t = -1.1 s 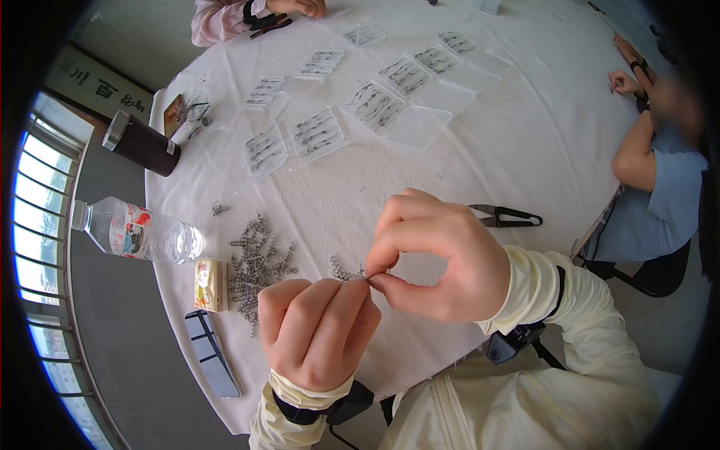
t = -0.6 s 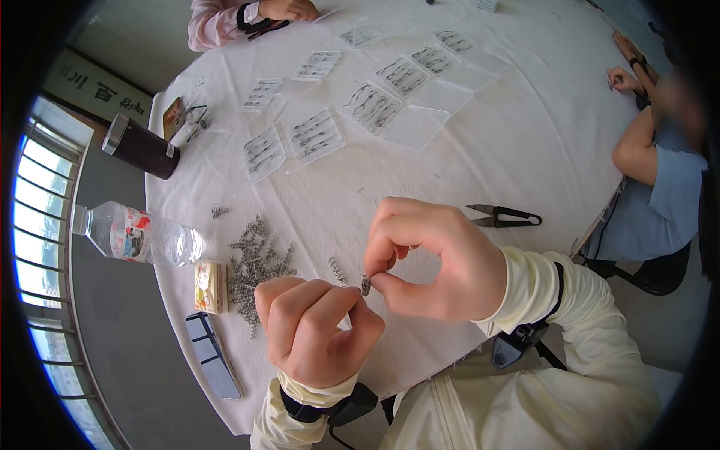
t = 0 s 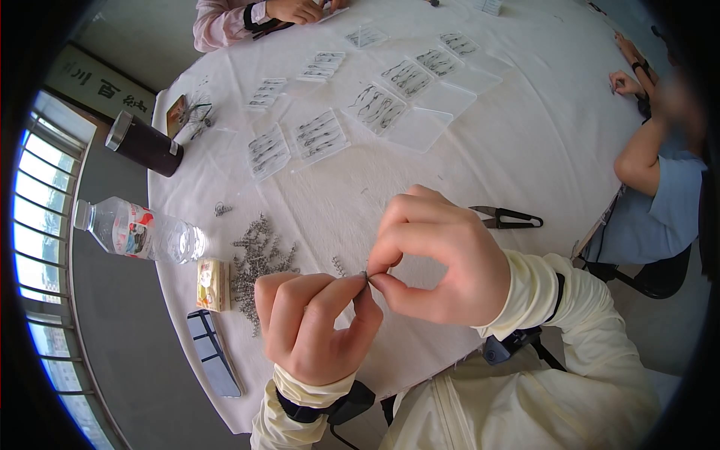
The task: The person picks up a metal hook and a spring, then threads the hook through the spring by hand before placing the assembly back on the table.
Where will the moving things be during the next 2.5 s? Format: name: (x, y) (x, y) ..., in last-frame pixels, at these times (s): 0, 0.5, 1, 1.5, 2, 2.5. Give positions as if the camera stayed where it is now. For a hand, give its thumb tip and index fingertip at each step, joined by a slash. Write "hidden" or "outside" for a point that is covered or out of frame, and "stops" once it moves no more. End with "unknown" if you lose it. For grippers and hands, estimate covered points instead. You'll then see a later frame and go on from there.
left hand: (350, 289)/(354, 279) (350, 283)/(351, 276) (344, 283)/(339, 269) (351, 277)/(356, 271) (355, 284)/(359, 277) (356, 277)/(355, 265)

